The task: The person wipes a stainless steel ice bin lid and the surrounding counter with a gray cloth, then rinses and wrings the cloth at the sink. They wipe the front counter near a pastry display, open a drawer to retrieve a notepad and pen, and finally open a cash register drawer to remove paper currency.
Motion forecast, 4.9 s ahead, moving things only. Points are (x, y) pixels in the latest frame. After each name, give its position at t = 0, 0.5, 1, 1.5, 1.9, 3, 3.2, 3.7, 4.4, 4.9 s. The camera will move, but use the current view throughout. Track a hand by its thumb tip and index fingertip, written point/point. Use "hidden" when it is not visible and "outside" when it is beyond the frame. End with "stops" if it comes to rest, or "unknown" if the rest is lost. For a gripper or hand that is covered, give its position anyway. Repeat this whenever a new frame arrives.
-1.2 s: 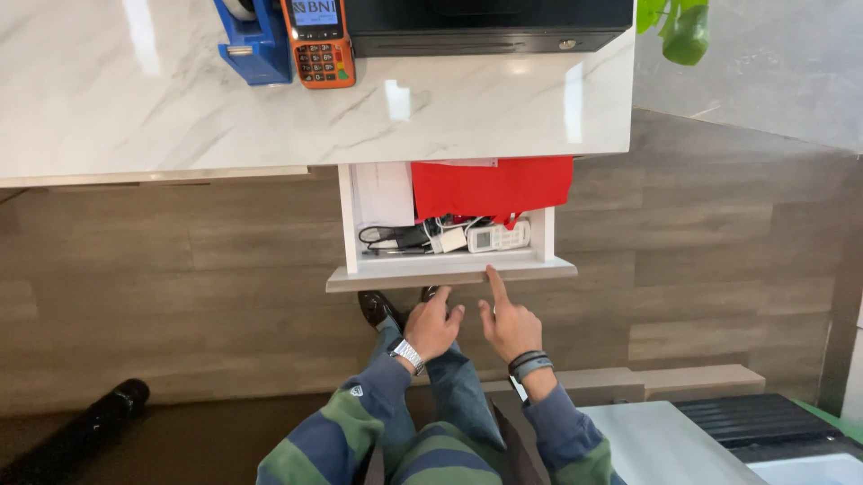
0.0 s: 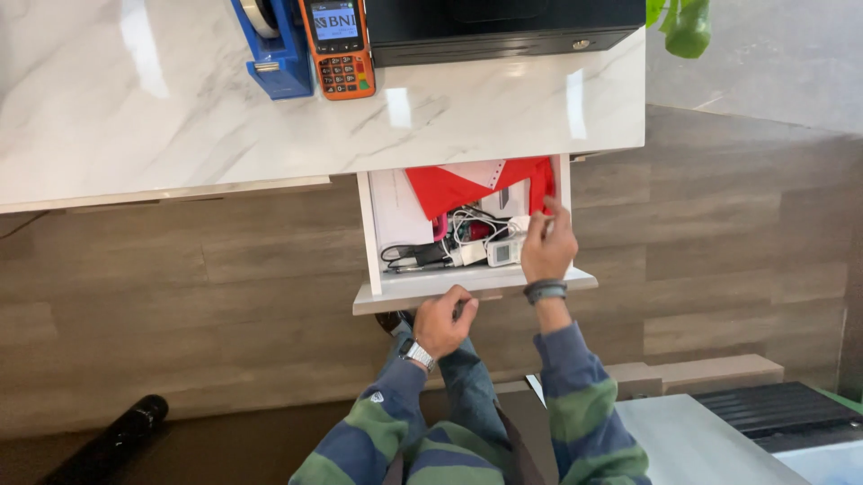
white wooden drawer: (469, 236) (460, 174) (460, 174) (460, 174) (460, 174) (460, 174) (460, 174) (460, 174) hidden hidden
small metal key: (547, 229) (488, 308) (530, 241) (582, 159) (585, 139) (567, 70) (564, 70) hidden hidden (567, 222)
black cash register drawer: (502, 48) (502, 48) (502, 48) (502, 48) (502, 48) (502, 48) (502, 48) (502, 48) (505, 133) (514, 136)
left hand: (475, 302)/(469, 301) (442, 242)/(468, 251) (462, 241)/(475, 238) (581, 141)/(585, 139) (586, 120)/(579, 124) (506, 123)/(462, 53) (507, 125)/(463, 54) (507, 125)/(463, 67) (401, 172)/(380, 154) (392, 175)/(377, 179)
right hand: (534, 213)/(542, 199) (475, 295)/(471, 283) (450, 282)/(455, 280) (586, 148)/(584, 158) (592, 134)/(583, 132) (572, 73)/(558, 71) (573, 68)/(559, 69) (567, 67)/(568, 60) (567, 225)/(573, 229) (571, 251)/(576, 248)

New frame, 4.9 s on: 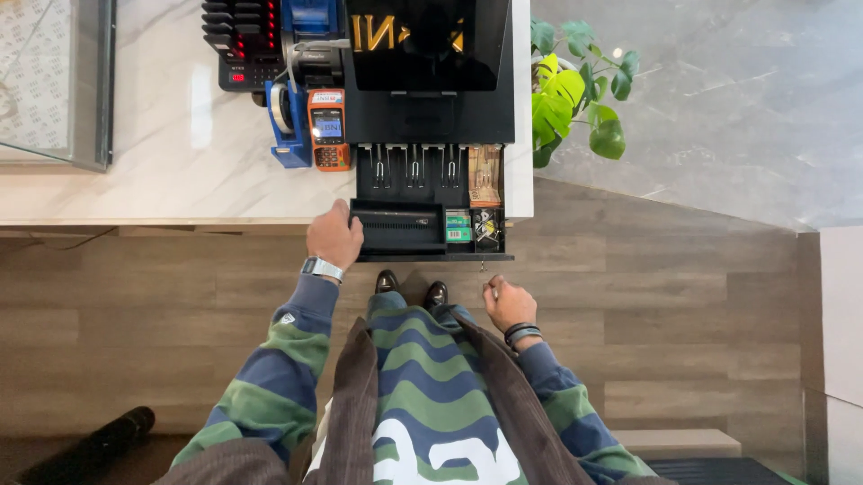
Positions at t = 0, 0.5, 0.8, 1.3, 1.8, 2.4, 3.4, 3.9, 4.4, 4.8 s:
stack of orange banknotes: (484, 176) (484, 176) (484, 176) (484, 176) (486, 174) (483, 166) (509, 172) (511, 171) (516, 191) (474, 192)
left hand: (354, 219)/(344, 221) (351, 220)/(340, 225) (358, 228)/(348, 233) (361, 230)/(346, 229) (368, 207)/(364, 199) (421, 222)/(420, 217) (494, 182)/(508, 191) (513, 171)/(521, 172) (532, 156)/(552, 151) (482, 157)/(499, 145)
right hand: (486, 287)/(492, 287) (493, 269)/(497, 279) (508, 214)/(505, 211) (478, 173)/(493, 171) (479, 201)/(483, 188) (470, 196)/(473, 167) (528, 178)/(536, 186) (516, 200)/(520, 186) (579, 181)/(573, 183) (474, 195)/(469, 203)

